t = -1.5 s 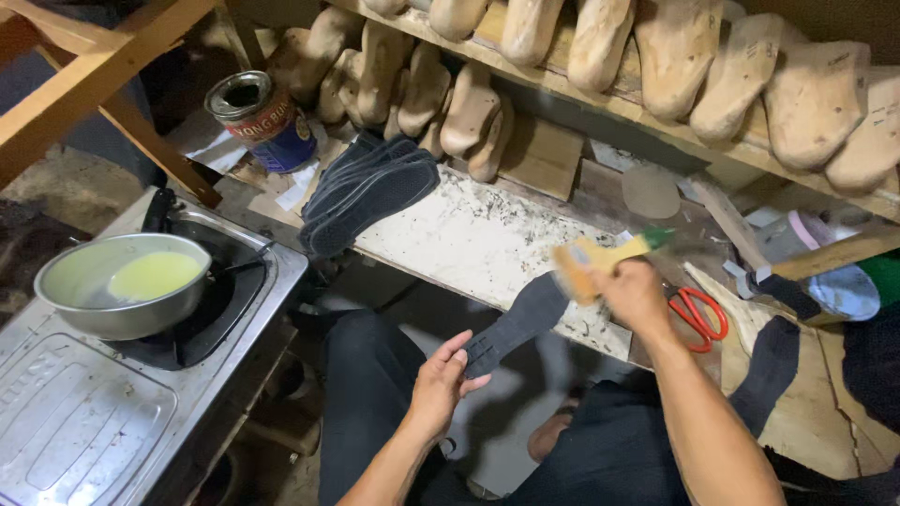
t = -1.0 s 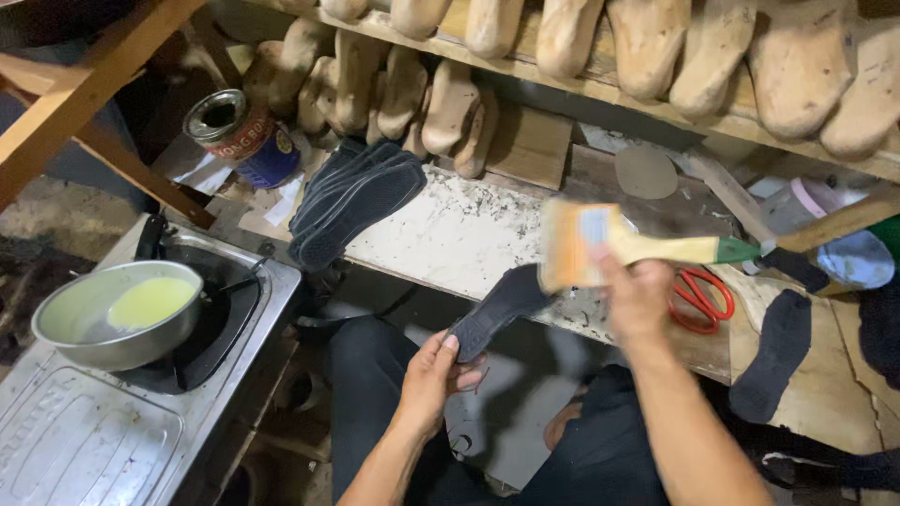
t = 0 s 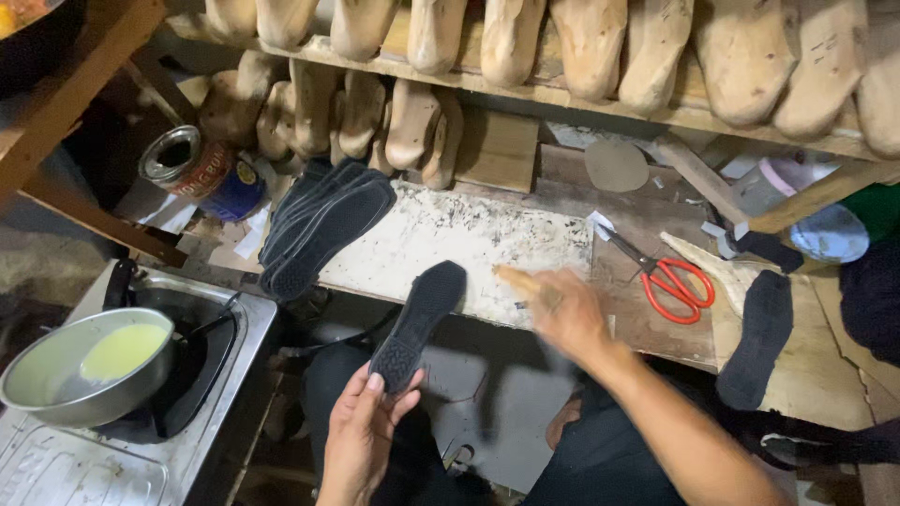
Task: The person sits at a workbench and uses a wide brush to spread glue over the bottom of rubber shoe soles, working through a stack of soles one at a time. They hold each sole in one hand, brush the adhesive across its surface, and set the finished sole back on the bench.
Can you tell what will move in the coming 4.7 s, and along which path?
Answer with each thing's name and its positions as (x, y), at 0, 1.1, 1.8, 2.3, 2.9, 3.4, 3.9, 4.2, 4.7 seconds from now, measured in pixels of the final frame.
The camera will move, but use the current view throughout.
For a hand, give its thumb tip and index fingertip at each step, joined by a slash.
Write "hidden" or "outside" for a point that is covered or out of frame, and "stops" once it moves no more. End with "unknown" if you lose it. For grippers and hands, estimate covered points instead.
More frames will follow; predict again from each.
wide brush with green-tipped wooden handle: (526, 285) (560, 278) (560, 278) (560, 278) (560, 278) (570, 272) (584, 268) (580, 263) (543, 224)
black rubber shoe sole: (419, 323) (659, 349) (754, 332) (781, 346) (780, 337) (785, 352) stops
black rubber shoe sole: (332, 238) (332, 238) (332, 238) (332, 238) (332, 238) (332, 238) (404, 241) (483, 312) (487, 308)
left hand: (375, 377)/(393, 357) (568, 465)/(574, 421) (495, 452)/(497, 429) (489, 448)/(496, 423) (474, 437)/(479, 409) (339, 287)/(329, 259) (366, 291)/(365, 277) (443, 354)/(455, 343) (447, 364)/(451, 344)
right hand: (528, 299)/(522, 280) (651, 361)/(662, 340) (703, 374)/(736, 345) (743, 388)/(767, 365) (737, 384)/(761, 361) (561, 286)/(591, 258) (567, 279)/(570, 267) (564, 278)/(569, 271) (527, 239)/(541, 234)

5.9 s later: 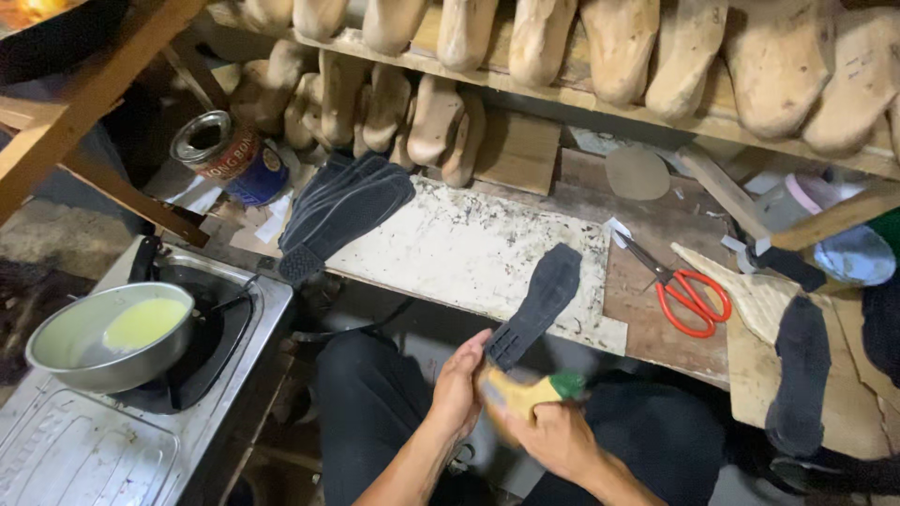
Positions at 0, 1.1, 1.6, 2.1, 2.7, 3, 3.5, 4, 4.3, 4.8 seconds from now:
wide brush with green-tipped wooden handle: (523, 396) (597, 231) (625, 231) (536, 271) (485, 360) (514, 324) (599, 235) (635, 253) (546, 306) (599, 260)
black rubber shoe sole: (536, 305) (535, 312) (530, 313) (489, 321) (521, 297) (524, 291) (520, 300) (495, 308) (499, 332) (509, 330)
left hand: (474, 348)/(491, 333) (486, 355)/(491, 338) (491, 380)/(491, 345) (458, 350)/(467, 343) (463, 350)/(480, 339) (461, 344)/(487, 339) (467, 347)/(483, 342) (453, 359)/(467, 347) (477, 377)/(466, 347) (468, 383)/(462, 355)
right hand: (512, 401)/(513, 378) (571, 251)/(598, 266) (602, 241)/(613, 252) (524, 279)/(535, 278) (492, 356)/(495, 342) (515, 337)/(519, 323) (581, 246)/(600, 261) (611, 261)/(618, 250) (536, 322)/(535, 309) (590, 278)/(606, 281)

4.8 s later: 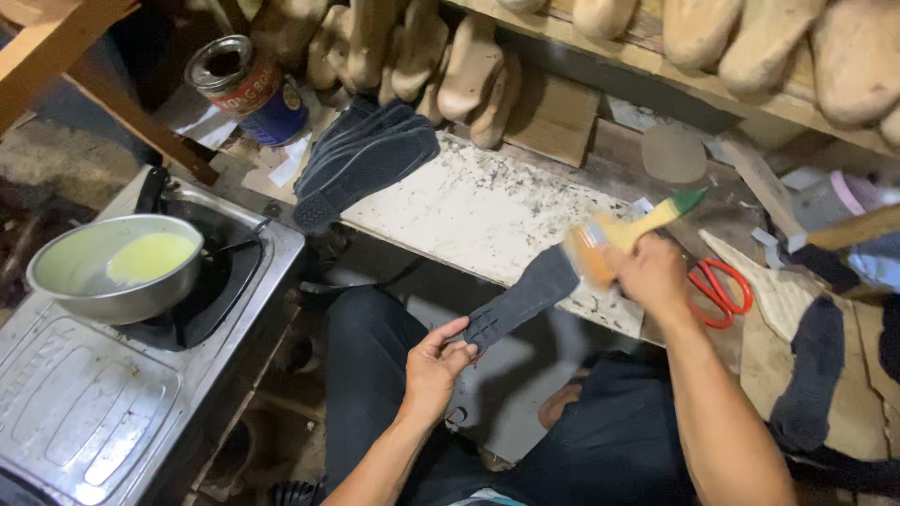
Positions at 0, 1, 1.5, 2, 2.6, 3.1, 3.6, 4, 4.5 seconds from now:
wide brush with green-tipped wooden handle: (619, 239) (616, 255) (616, 255) (616, 255) (616, 255) (603, 244) (620, 249) (545, 276) (551, 217)
black rubber shoe sole: (520, 301) (766, 367) (819, 360) hidden hidden (811, 376) stops
black rubber shoe sole: (367, 174) (367, 174) (367, 174) (367, 174) (367, 174) (367, 174) (489, 255) (494, 266) (496, 251)
left hand: (472, 349)/(467, 321) (521, 441)/(529, 408) (360, 473)/(368, 457) outside/(335, 497) (316, 448)/(317, 424) (327, 227)/(341, 193) (441, 296)/(447, 277) (438, 332)/(443, 310) (457, 307)/(458, 285)
right hand: (606, 257)/(621, 262) (756, 378)/(797, 355) (792, 382)/(822, 371) (679, 290)/(693, 281) (635, 282)/(653, 264) (590, 267)/(633, 240) (584, 277)/(591, 262) (524, 305)/(522, 286) (532, 242)/(539, 232)

